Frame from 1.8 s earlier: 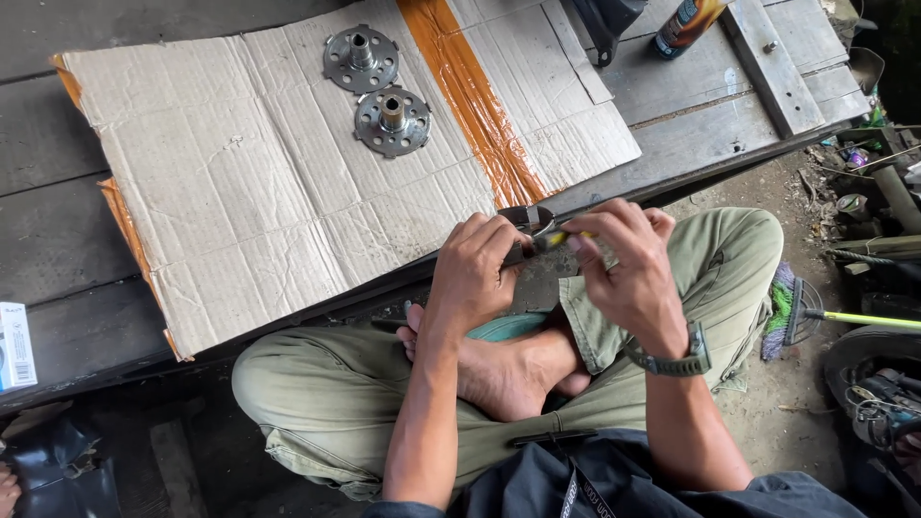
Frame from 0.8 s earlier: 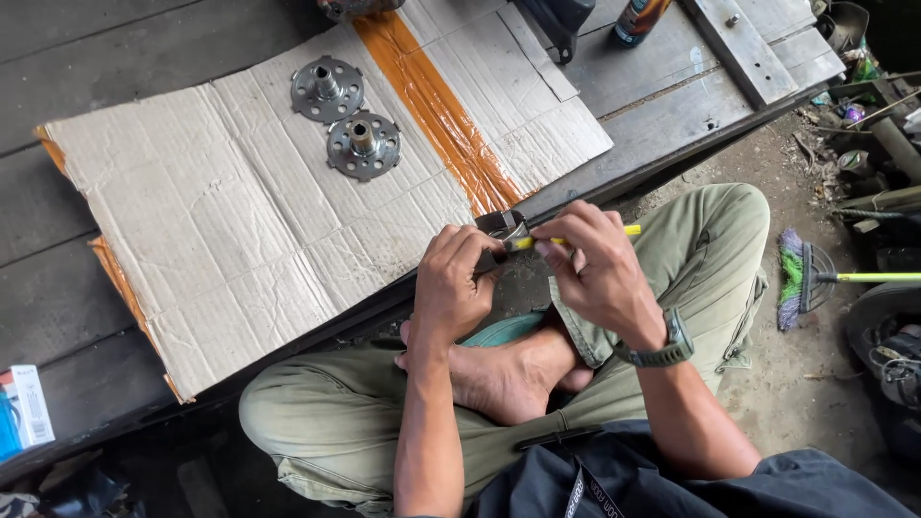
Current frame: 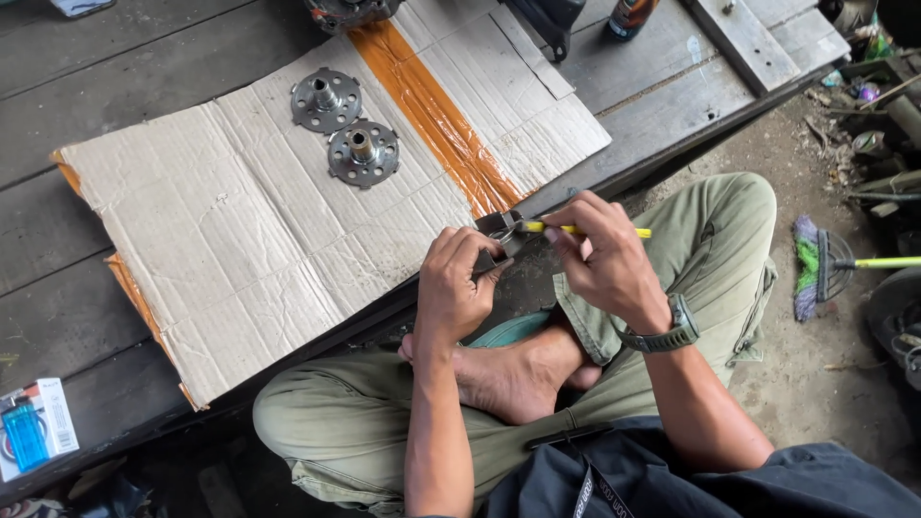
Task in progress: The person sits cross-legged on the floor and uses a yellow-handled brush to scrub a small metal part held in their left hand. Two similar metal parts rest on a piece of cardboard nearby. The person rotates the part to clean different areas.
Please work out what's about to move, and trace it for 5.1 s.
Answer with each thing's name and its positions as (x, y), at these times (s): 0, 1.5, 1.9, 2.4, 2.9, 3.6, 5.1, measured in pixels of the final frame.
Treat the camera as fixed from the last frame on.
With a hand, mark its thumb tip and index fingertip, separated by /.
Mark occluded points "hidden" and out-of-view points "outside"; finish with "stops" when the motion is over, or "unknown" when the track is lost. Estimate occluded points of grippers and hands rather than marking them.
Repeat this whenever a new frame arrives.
curved metal clutch part: (498, 237) (484, 240) (479, 230) (469, 232) (480, 226) stops
yellow-handled brush: (580, 230) (596, 215) (563, 235) (562, 231) (562, 226) (555, 240) (570, 235)
left hand: (508, 261)/(497, 259) (490, 258)/(472, 259) (491, 246)/(477, 235) (486, 246)/(472, 222) (492, 235)/(475, 217) (492, 241)/(483, 235) (488, 243)/(480, 244)
right hand: (549, 233)/(549, 229) (572, 213)/(571, 204) (540, 232)/(536, 223) (541, 226)/(538, 219) (543, 217)/(538, 211) (534, 233)/(531, 226) (540, 229)/(541, 227)

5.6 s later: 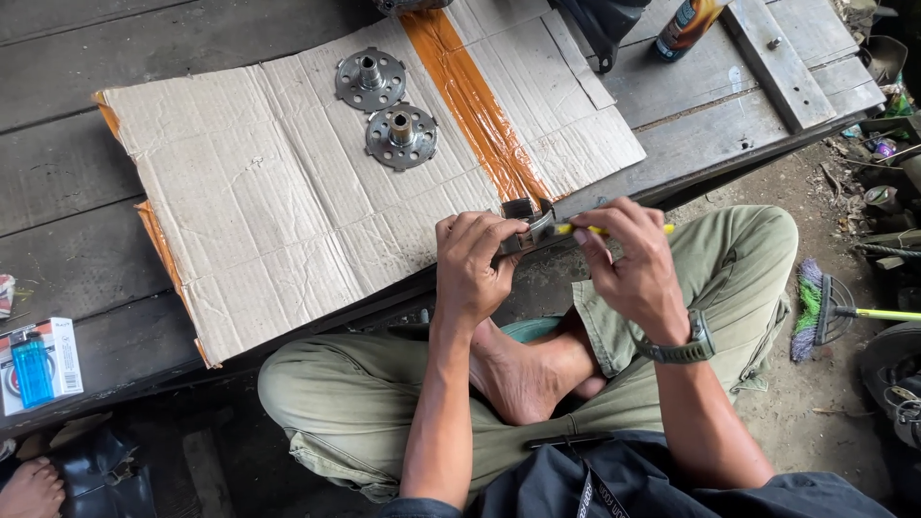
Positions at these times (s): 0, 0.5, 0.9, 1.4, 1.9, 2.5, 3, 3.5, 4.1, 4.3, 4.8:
yellow-handled brush: (607, 229) (604, 226) (592, 232) (605, 228) (598, 238) (590, 248) (592, 242) (581, 250) (582, 251) (599, 233) (596, 222)
left hand: (525, 244)/(524, 230) (521, 235)/(522, 212) (518, 241)/(518, 224) (514, 239)/(503, 240) stops
right hand: (578, 230)/(572, 224) (574, 234)/(570, 226) (564, 235)/(561, 228) (577, 226)/(573, 219) (575, 228)/(577, 223) (572, 239)/(573, 243) (573, 229)/(575, 229) (559, 242)/(559, 248) (555, 245)/(560, 246) (569, 232)/(569, 228) (569, 238)/(564, 228)

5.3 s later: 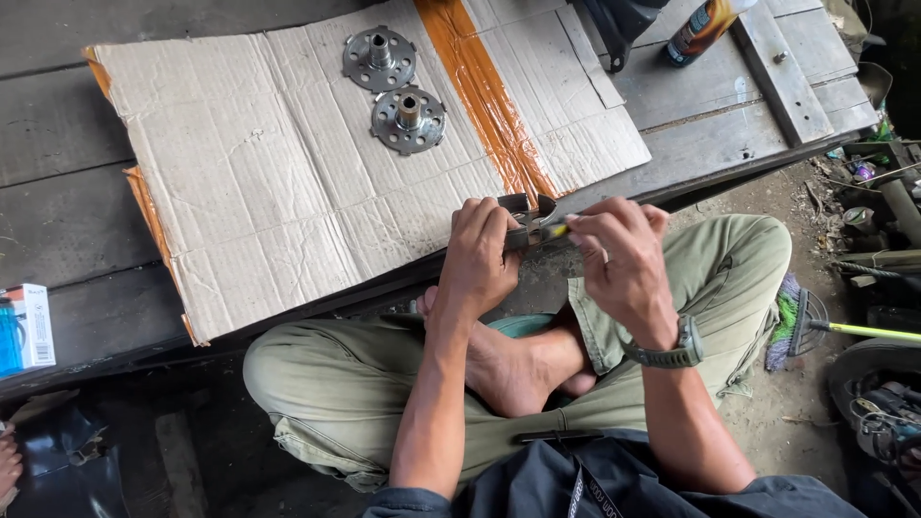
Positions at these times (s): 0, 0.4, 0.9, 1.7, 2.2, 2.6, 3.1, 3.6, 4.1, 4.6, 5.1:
yellow-handled brush: (602, 222) (600, 231) (613, 218) (637, 226) (595, 249) (612, 241) (611, 239) (611, 243) (587, 246) (574, 261) (572, 243)
right hand: (569, 234)/(571, 231) (559, 237)/(558, 232) (583, 222)/(584, 218) (607, 211)/(607, 207) (565, 242)/(568, 238) (581, 226)/(586, 227) (581, 223)/(587, 227) (576, 228)/(583, 232) (570, 232)/(577, 239) (559, 249)/(570, 253) (556, 228)/(566, 232)

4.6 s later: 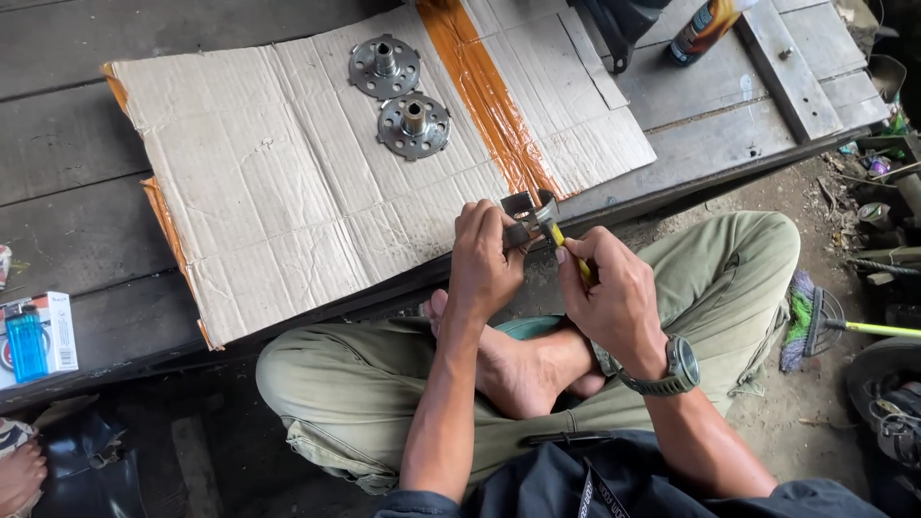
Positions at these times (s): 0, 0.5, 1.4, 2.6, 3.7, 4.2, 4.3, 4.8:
yellow-handled brush: (578, 262) (576, 244) (576, 248) (572, 257) (577, 245) (577, 238) (576, 247) (574, 229)
right hand: (563, 251)/(574, 255) (559, 230)/(570, 234) (559, 236)/(571, 242) (556, 249)/(570, 254) (565, 237)/(578, 242) (568, 228)/(575, 232) (569, 242)/(577, 244) (564, 216)/(568, 217)

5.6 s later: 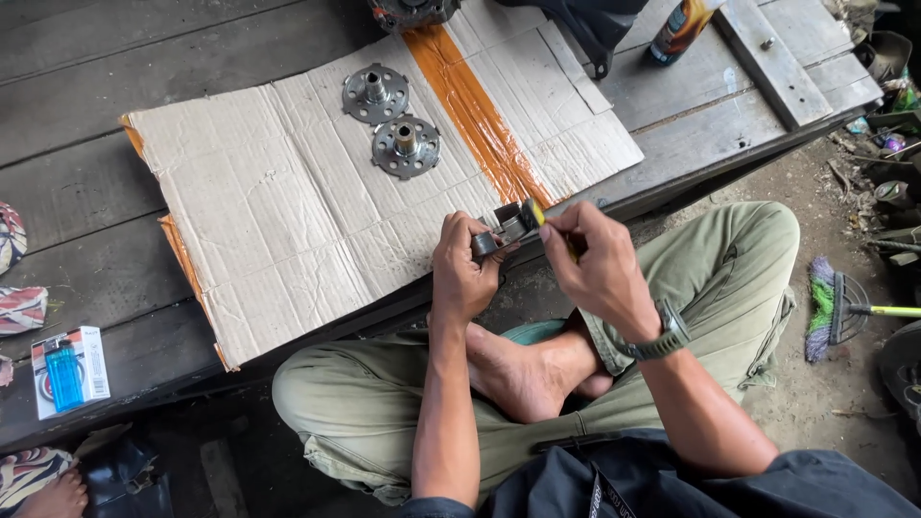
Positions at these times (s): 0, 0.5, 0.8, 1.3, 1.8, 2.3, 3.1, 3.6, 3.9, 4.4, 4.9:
yellow-handled brush: (561, 237) (563, 248) (568, 246) (564, 251) (562, 250) (563, 250) (564, 262) (559, 241) (560, 237) (565, 269) (553, 248)
left hand: (507, 239)/(486, 244) (511, 239)/(485, 245) (516, 238)/(488, 245) (513, 234)/(488, 246) (519, 237)/(488, 246) (528, 239)/(501, 243) (527, 238)/(502, 240) (528, 241)/(504, 242) (533, 244)/(504, 243) (520, 241)/(488, 243) (524, 237)/(491, 244)
right hand: (547, 232)/(550, 234) (551, 247)/(558, 247) (556, 242)/(558, 245) (550, 244)/(556, 250) (546, 239)/(553, 243) (548, 241)/(558, 243) (549, 254)/(559, 257) (544, 233)/(554, 238) (543, 223)/(553, 228) (549, 263)/(558, 260) (529, 240)/(546, 243)

